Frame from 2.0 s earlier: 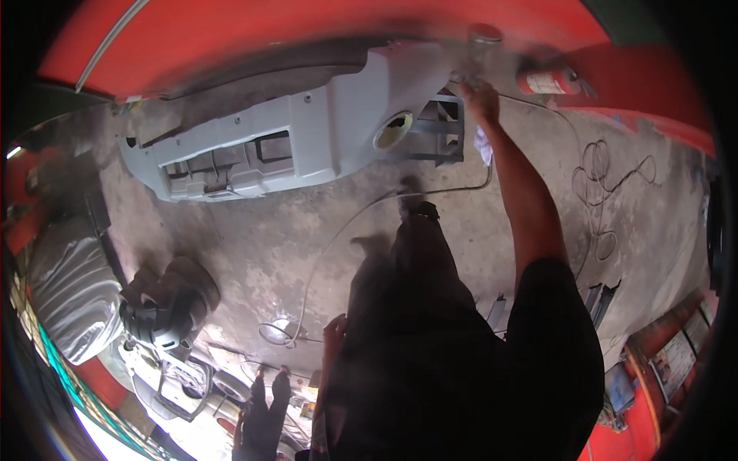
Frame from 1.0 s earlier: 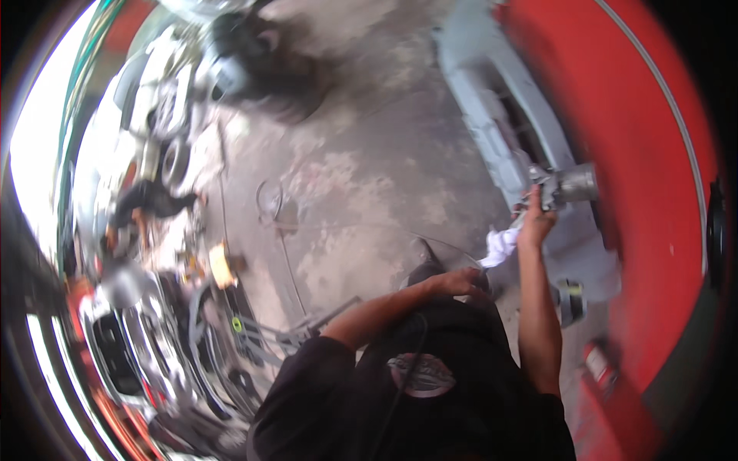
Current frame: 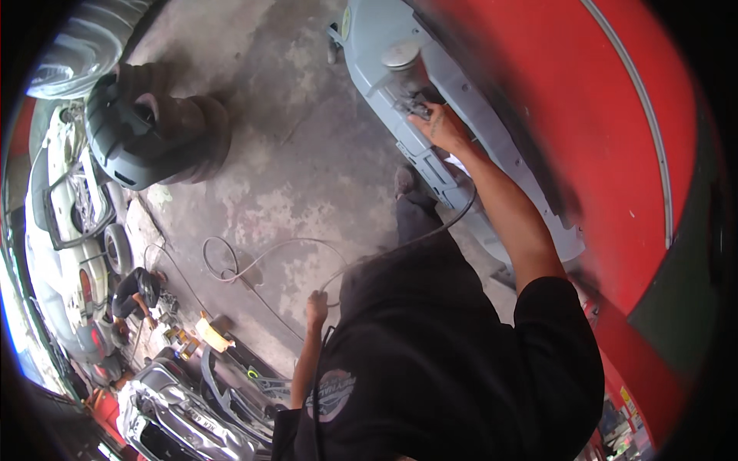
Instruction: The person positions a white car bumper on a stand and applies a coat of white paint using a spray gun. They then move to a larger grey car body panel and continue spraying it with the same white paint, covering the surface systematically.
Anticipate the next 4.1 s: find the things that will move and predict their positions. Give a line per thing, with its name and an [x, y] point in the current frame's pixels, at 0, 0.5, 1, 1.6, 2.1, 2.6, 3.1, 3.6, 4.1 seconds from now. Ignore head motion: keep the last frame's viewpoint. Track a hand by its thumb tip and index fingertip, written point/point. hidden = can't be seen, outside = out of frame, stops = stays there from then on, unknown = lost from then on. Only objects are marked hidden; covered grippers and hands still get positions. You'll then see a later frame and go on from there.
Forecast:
metal spray gun with paint cup: [408, 89] [502, 51] [481, 83] [481, 76] [523, 192] [441, 78] [539, 242] [498, 124] [565, 255]
long air hose: [386, 250] [383, 221] [373, 233] [360, 220] [359, 211] [330, 212] [370, 214] [356, 205] [387, 210]
left hand: [326, 293]/[327, 296] [328, 261]/[327, 265] [303, 251]/[303, 254] [293, 245]/[294, 246] [298, 236]/[299, 239] [285, 251]/[286, 253] [302, 232]/[303, 235] [294, 229]/[293, 230] [316, 229]/[317, 227]
right hand: [417, 116]/[430, 107] [478, 67]/[492, 73] [459, 98]/[471, 100] [456, 86]/[465, 95] [495, 179]/[503, 188] [421, 94]/[431, 97] [519, 224]/[523, 232] [482, 138]/[488, 146] [549, 231]/[546, 245]

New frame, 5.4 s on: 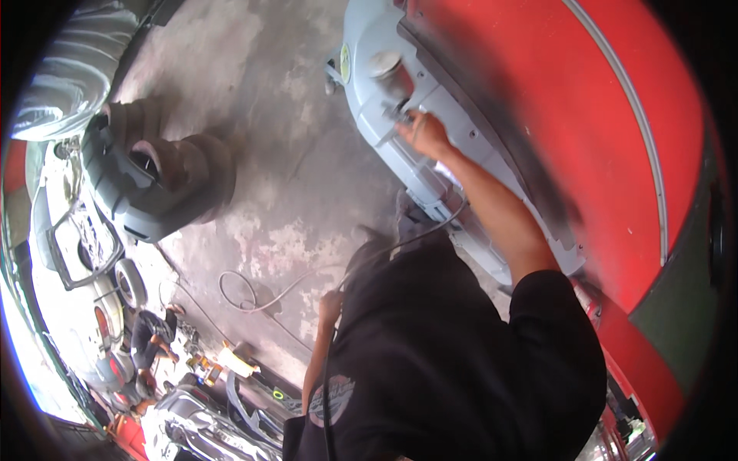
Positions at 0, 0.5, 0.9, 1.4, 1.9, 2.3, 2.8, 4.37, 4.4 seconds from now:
metal spray gun with paint cup: [397, 97] [450, 32] [386, 57] [399, 20] [445, 56] [398, 122] [491, 228] [414, 230] [420, 236]
long air hose: [383, 250] [389, 224] [391, 244] [382, 242] [377, 244] [354, 256] [338, 260] [337, 294] [339, 295]
left hand: [341, 293]/[340, 296] [351, 285]/[350, 287] [359, 289]/[354, 288] [366, 280]/[360, 279] [348, 284]/[345, 284] [323, 287]/[322, 288] [295, 270]/[294, 270] [298, 291]/[294, 288] [301, 292]/[296, 289]
right hand: [397, 124]/[409, 114] [432, 54]/[446, 55] [388, 82]/[397, 80] [402, 39]/[413, 34] [435, 79]/[449, 78] [393, 146]/[402, 138] [464, 229]/[476, 232] [399, 250]/[411, 245] [407, 255]/[419, 250]

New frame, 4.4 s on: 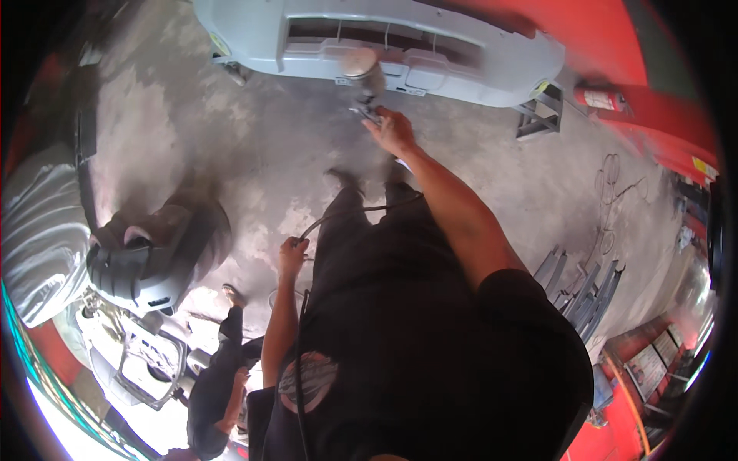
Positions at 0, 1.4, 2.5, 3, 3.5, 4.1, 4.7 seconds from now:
metal spray gun with paint cup: [367, 97] [253, 52] outside [199, 23] outside outside [220, 3]
long air hose: [340, 213] [295, 176] [242, 87] [245, 97] [229, 71] [268, 107] [247, 152]
left hand: [308, 240]/[304, 242] [299, 227]/[301, 228] [254, 168]/[261, 173] [250, 156]/[258, 162] [252, 144]/[258, 150] [253, 176]/[256, 181] [254, 210]/[256, 212]
right hand: [369, 121]/[380, 112] [264, 70]/[273, 54] outside [209, 18]/[212, 9] outside outside [233, 22]/[243, 10]

